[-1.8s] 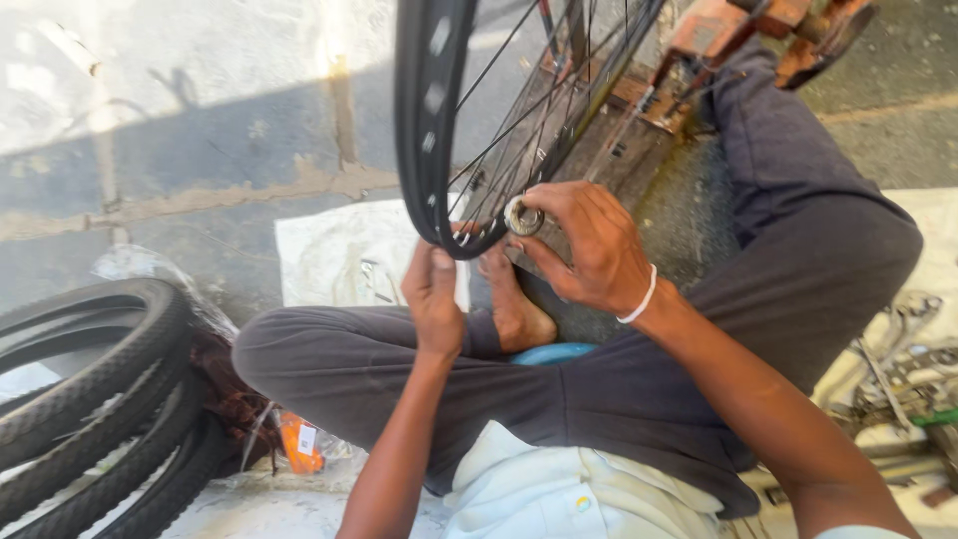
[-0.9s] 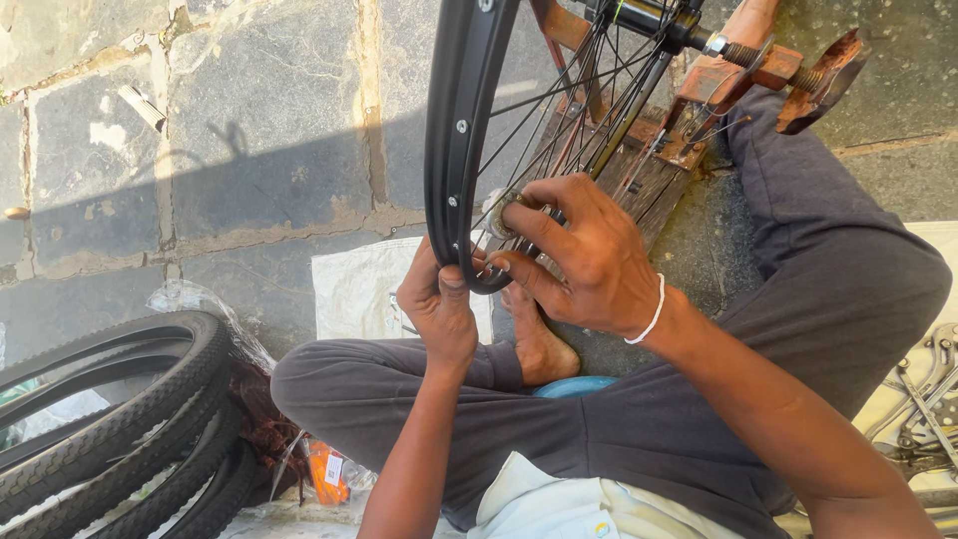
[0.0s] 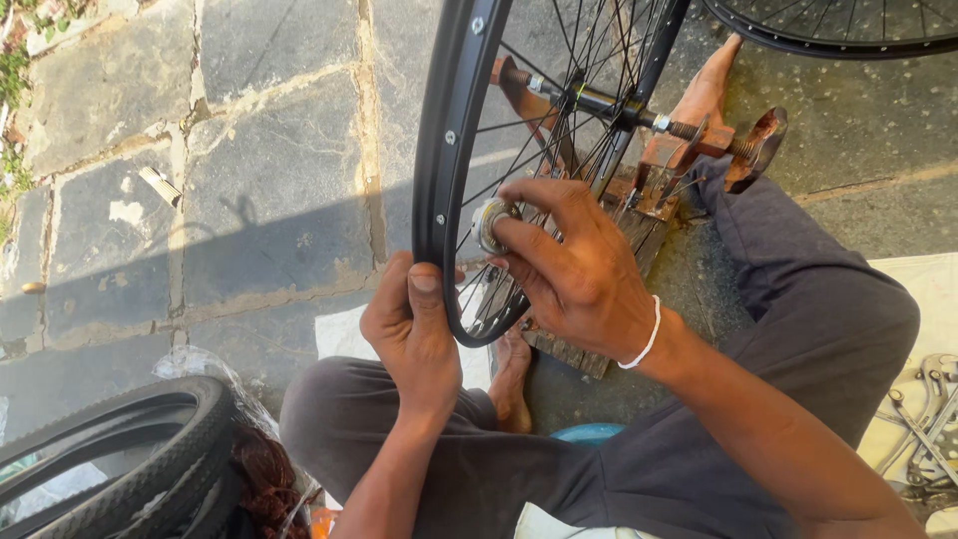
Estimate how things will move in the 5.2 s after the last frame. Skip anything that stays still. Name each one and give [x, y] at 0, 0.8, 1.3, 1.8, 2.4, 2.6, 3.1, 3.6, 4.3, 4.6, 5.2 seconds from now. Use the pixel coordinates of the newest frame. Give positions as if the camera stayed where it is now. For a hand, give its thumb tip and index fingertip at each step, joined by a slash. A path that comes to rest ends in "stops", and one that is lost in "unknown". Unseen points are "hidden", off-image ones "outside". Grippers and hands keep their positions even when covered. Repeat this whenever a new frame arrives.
round metal spoke wrench: [493, 225] [508, 222] [463, 240] [462, 242] [510, 233] [498, 206] [452, 240] [450, 253] [462, 242] [488, 226] [467, 227]
left hand: [425, 271]/[457, 277] [424, 273]/[446, 272] [425, 272]/[428, 242] [423, 276]/[422, 238] [429, 270]/[424, 246] [384, 277]/[394, 245] [413, 264]/[424, 258] [409, 268]/[420, 251] [416, 271]/[423, 253] [412, 268]/[422, 249] [409, 272]/[413, 254]
right hand: [494, 260]/[498, 226] [505, 257]/[527, 207] [488, 288]/[451, 211] [456, 240]/[461, 233] [500, 259]/[525, 233] [489, 243]/[514, 192] [460, 282]/[442, 212] [450, 263]/[451, 240] [463, 266]/[465, 234] [465, 280]/[490, 229] [467, 249]/[459, 202]

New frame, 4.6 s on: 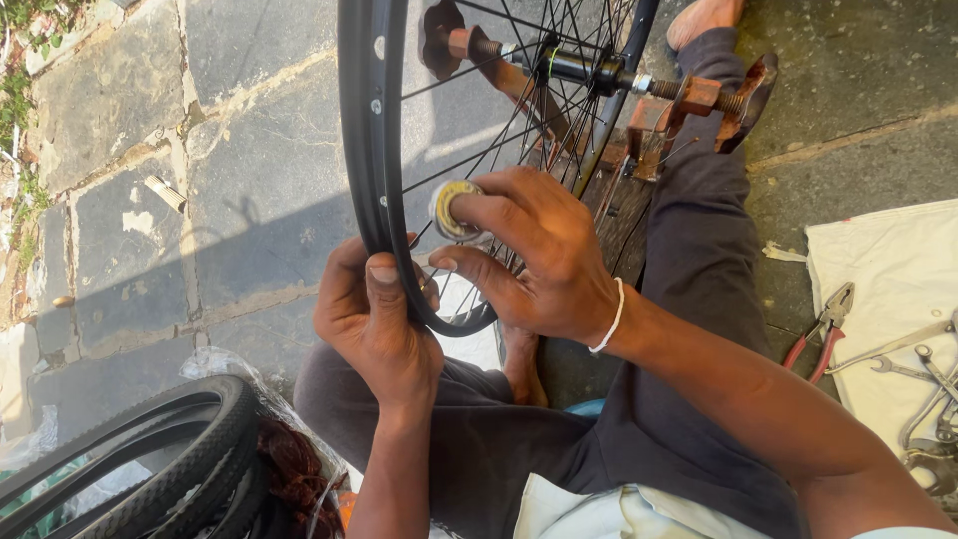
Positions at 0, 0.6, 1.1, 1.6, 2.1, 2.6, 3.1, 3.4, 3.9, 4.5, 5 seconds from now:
black spoked bicycle wheel: [527, 87] [527, 88] [525, 91] [526, 87] [508, 107] [449, 215] [482, 219] [482, 219] [483, 220] [474, 223] [454, 246]
round metal spoke wrench: [457, 210] [433, 213] [410, 248] [416, 244] [422, 240] [581, 150] hidden hidden hidden hidden hidden
left hand: [381, 260]/[395, 239] [379, 264]/[386, 244] [372, 267]/[394, 250] [378, 266]/[411, 270] [387, 260]/[410, 237] [371, 137]/[385, 142] [350, 339]/[365, 335] [432, 323]/[442, 323] [513, 330]/[476, 289] [507, 320]/[488, 301] [364, 295]/[351, 284]
right hand: [440, 266]/[458, 213] [438, 235]/[420, 188] [417, 267]/[418, 222] [439, 265]/[424, 228] [429, 264]/[426, 223] [585, 194]/[589, 168] [586, 253]/[625, 273] [569, 240]/[607, 270] stops

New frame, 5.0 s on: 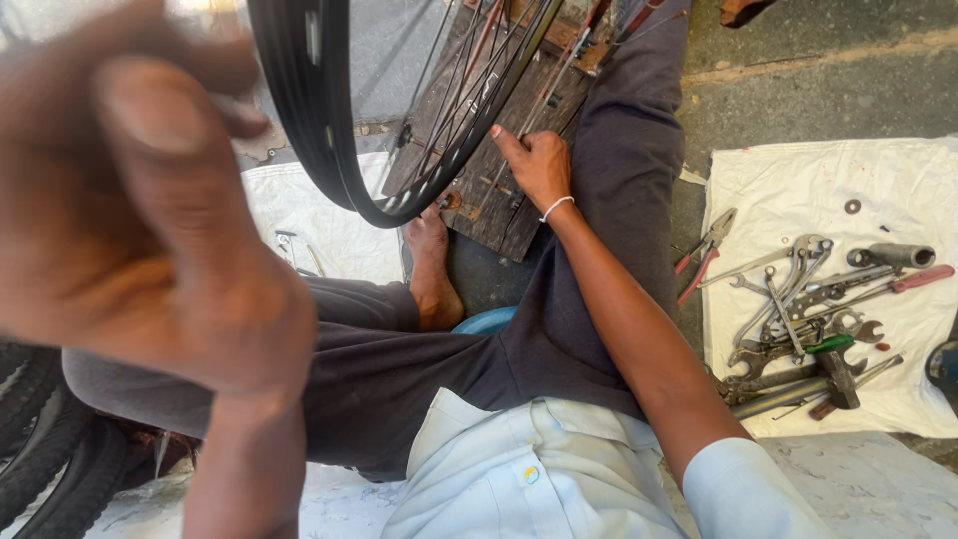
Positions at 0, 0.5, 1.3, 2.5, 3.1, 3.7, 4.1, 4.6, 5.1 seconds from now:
black spoked bicycle wheel: [397, 75] [423, 79] [391, 75] outside outside outside outside outside outside
round metal spoke wrench: hidden hidden hidden [442, 35] outside [436, 11] [409, 19] [376, 28] hidden
left hand: [239, 135]/[210, 114] [332, 71]/[266, 42] [420, 208]/[392, 190] [407, 99]/outside [431, 158]/outside [408, 114]/[330, 5] [394, 104]/outside [384, 143]/[303, 25] [401, 124]/[336, 30]
right hand: [492, 128]/[523, 171] [491, 129]/[522, 172] [493, 130]/[525, 172] outside [452, 68]/outside [393, 70]/outside [356, 11]/outside [405, 86]/outside [398, 62]/[388, 9]

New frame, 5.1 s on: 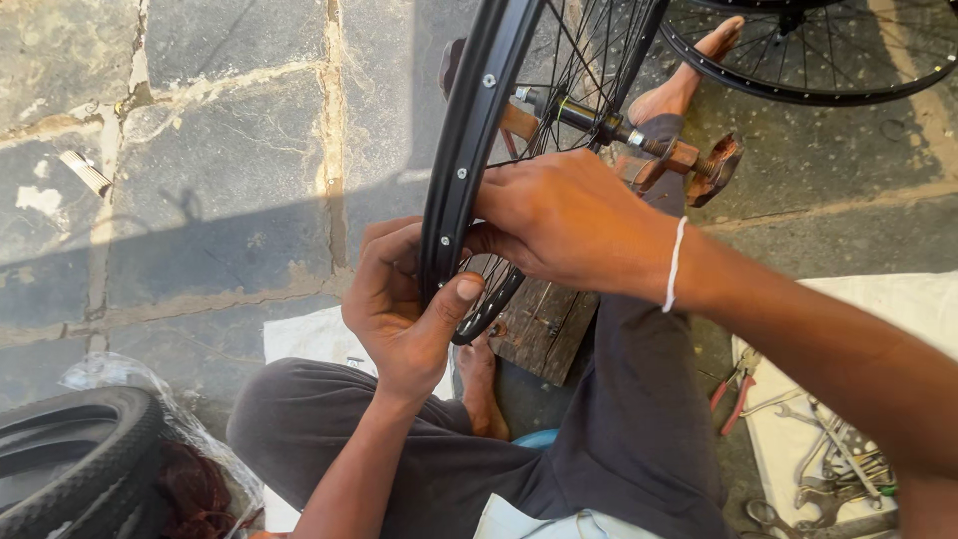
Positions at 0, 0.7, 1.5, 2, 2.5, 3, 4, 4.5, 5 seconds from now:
black spoked bicycle wheel: [546, 112] [525, 95] [523, 73] [525, 82] [524, 80] [522, 181] [489, 234] stops
round metal spoke wrench: hidden hidden hidden hidden [567, 54] [589, 288] hidden hidden hidden
left hand: [473, 280]/[438, 230] [486, 245]/[455, 172] [498, 230]/[445, 156] [498, 235]/[448, 159] [529, 97]/outside [363, 305]/[383, 292] [459, 352]/[450, 317] [485, 338]/[464, 312] [484, 335]/[467, 324]
right hand: [470, 244]/[466, 215] [493, 231]/[510, 177] [501, 212]/[485, 129] [476, 170]/[502, 145] [560, 94]/[578, 79] [583, 285]/[588, 302] [537, 270]/[567, 305] stops

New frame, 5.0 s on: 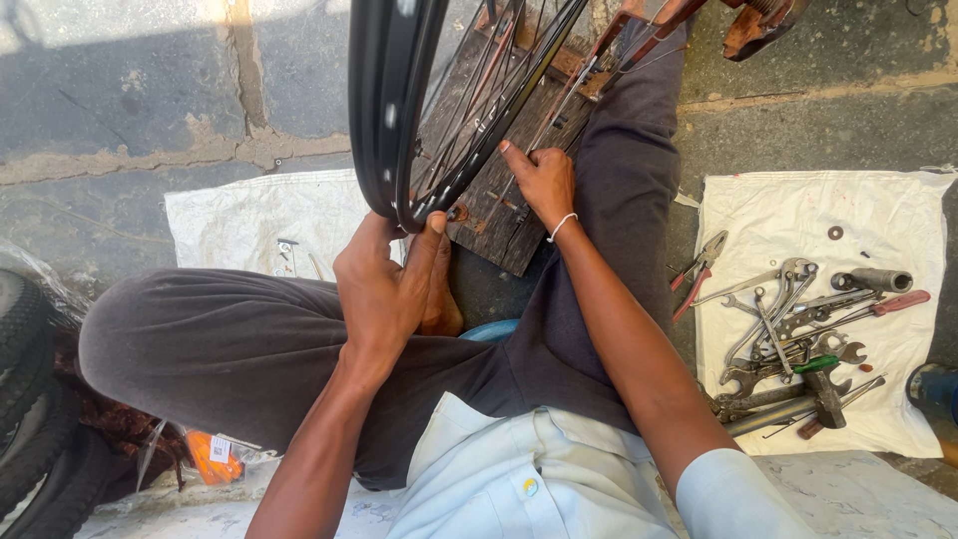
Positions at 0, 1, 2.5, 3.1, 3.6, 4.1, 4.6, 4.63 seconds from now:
black spoked bicycle wheel: [449, 82] [426, 87] outside outside outside outside outside outside
left hand: [443, 217]/[420, 202] [417, 198]/[380, 178] [462, 108]/[406, 27] [462, 113]/[395, 3] [398, 87]/outside [475, 89]/outside [476, 99]/outside [475, 100]/outside
right hand: [501, 144]/[527, 187] [495, 146]/[527, 185] [466, 92]/outside outside outside [508, 59]/outside [488, 63]/outside [482, 68]/outside

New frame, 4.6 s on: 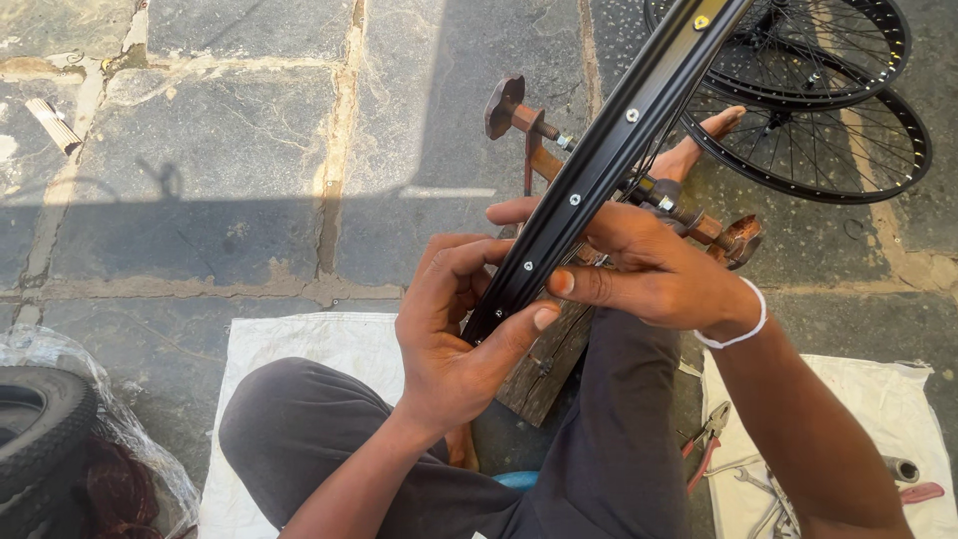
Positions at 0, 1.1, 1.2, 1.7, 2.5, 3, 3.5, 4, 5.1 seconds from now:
black spoked bicycle wheel: [606, 165] [615, 150] [614, 159] [620, 143] [628, 159] [596, 199] [530, 228] [542, 234] [537, 249]
round metal spoke wrench: hidden hidden hidden [555, 278] [637, 258] [676, 249] [564, 371] [566, 366] [538, 318]
left hand: [547, 310]/[514, 247] [508, 283]/[507, 278] [518, 284]/[508, 279] [522, 282]/[528, 235] [511, 255]/[506, 248] [451, 290]/[476, 267] [474, 212]/[466, 223] [495, 282]/[492, 271] [380, 250]/[387, 250]
right hand: [553, 292]/[517, 230] [540, 277]/[580, 241] [538, 291]/[596, 236] [533, 289]/[551, 232] [531, 275]/[528, 227] [674, 269]/[674, 259] [564, 375]/[560, 376] [561, 369]/[560, 369] [535, 329]/[536, 314]

